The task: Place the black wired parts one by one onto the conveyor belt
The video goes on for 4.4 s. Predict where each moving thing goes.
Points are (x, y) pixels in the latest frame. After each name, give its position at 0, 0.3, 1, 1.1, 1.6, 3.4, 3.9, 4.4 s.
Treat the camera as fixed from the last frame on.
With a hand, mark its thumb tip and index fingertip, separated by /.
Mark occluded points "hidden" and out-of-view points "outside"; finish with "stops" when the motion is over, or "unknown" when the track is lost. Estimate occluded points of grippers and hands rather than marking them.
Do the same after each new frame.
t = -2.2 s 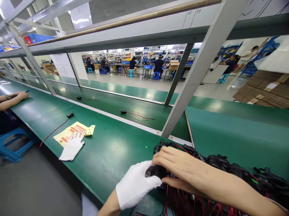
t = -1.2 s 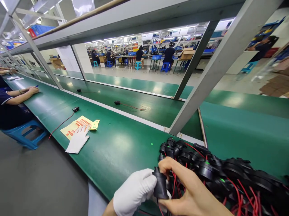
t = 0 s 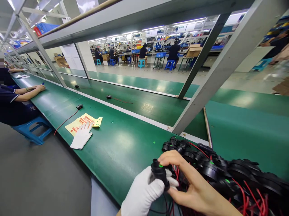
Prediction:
black pump part with red wire: (160, 174) (160, 178) (159, 170) (156, 167) (159, 92) hidden (145, 107) (145, 107)
black pump part with red wire: hidden hidden hidden hidden hidden hidden (172, 149) (162, 180)
left hand: (166, 177)/(169, 172) (164, 179)/(160, 164) (154, 172)/(165, 177) (145, 165)/(168, 183) (123, 150)/(130, 146) unknown
right hand: (169, 181)/(161, 166) (166, 188)/(160, 163) (175, 165)/(161, 166) (171, 165)/(159, 164) (158, 104)/(158, 99) unknown

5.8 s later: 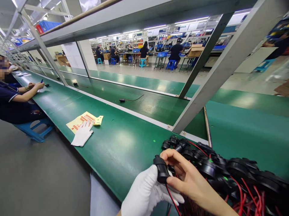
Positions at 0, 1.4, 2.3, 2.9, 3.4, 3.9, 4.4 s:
black pump part with red wire: (161, 170) (158, 167) (150, 157) (148, 81) (144, 102) stops
black pump part with red wire: hidden hidden hidden (166, 143) (166, 143) (156, 140) (155, 174)
left hand: (156, 164)/(172, 175) (154, 167)/(158, 173) (142, 157)/(156, 181) (115, 145)/(126, 147) (127, 150)/(137, 154) (138, 153)/(148, 153) (155, 174)/(163, 172)
right hand: (165, 178)/(161, 164) (174, 164)/(162, 167) (148, 153)/(148, 156) (153, 83)/(151, 87) (158, 126)/(159, 125) (161, 139)/(162, 143) (162, 183)/(160, 171)

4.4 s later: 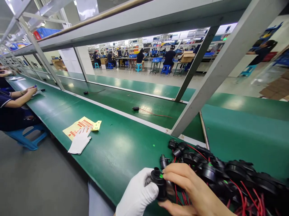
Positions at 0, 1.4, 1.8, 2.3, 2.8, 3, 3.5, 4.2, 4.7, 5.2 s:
black pump part with red wire: (158, 182) (166, 186) (171, 190) (167, 182) (161, 179) (158, 177) (159, 180) (150, 96) (143, 103) (135, 116)
left hand: (158, 183)/(165, 179) (173, 191)/(164, 174) (168, 195)/(166, 173) (170, 195)/(161, 175) (149, 169)/(168, 186) (151, 173)/(168, 191) (157, 183)/(163, 179) (113, 156)/(126, 157) unknown
right hand: (166, 192)/(164, 179) (174, 195)/(166, 168) (172, 196)/(165, 177) (181, 182)/(165, 174) (169, 169)/(166, 179) (165, 171)/(159, 174) (163, 173)/(152, 171) (144, 96)/(151, 95) (140, 99)/(145, 103) (131, 112)/(136, 117)

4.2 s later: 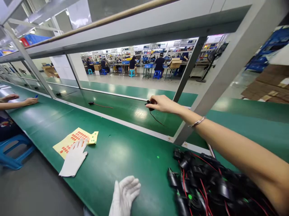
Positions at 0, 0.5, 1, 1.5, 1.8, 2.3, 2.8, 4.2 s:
black pump part with red wire: (151, 104) (145, 113) (140, 131) (139, 150) (138, 152) (137, 154) (150, 92) (129, 119)
right hand: (145, 105)/(152, 104) (142, 108)/(147, 112) (134, 125)/(140, 130) (131, 148)/(139, 150) (131, 150)/(138, 152) (130, 149)/(136, 155) (145, 98)/(145, 96) (182, 176)/(174, 177)

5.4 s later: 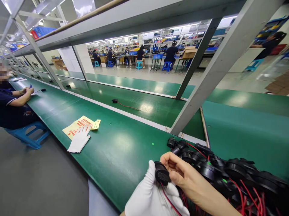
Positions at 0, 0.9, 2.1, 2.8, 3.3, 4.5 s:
black pump part with red wire: (162, 174) (166, 172) (136, 107) (80, 95) stops
black pump part with red wire: hidden hidden hidden (154, 176) (149, 193) (159, 183)
left hand: (146, 157)/(170, 194) (170, 187)/(156, 158) (130, 153)/(135, 151) (143, 167)/(149, 162) (161, 199)/(153, 191) (160, 186)/(156, 168)
right hand: (168, 172)/(162, 172) (169, 179)/(163, 162) (138, 109)/(138, 106) (158, 183)/(153, 171) (157, 201)/(148, 190) (161, 192)/(153, 171)

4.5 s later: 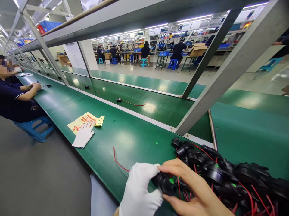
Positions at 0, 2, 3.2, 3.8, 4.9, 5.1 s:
black pump part with red wire: (165, 182) (114, 93) stops
black pump part with red wire: hidden hidden (151, 174) (162, 187) (165, 190) (166, 192)
left hand: (165, 185)/(162, 167) (131, 147)/(138, 148) (162, 184)/(156, 170) (168, 190)/(162, 185) (167, 187)/(169, 184) (163, 191)/(172, 192)
right hand: (166, 192)/(159, 170) (148, 114)/(149, 111) (170, 194)/(170, 180) (167, 194)/(166, 187) (168, 207)/(172, 186) (170, 211)/(168, 188)

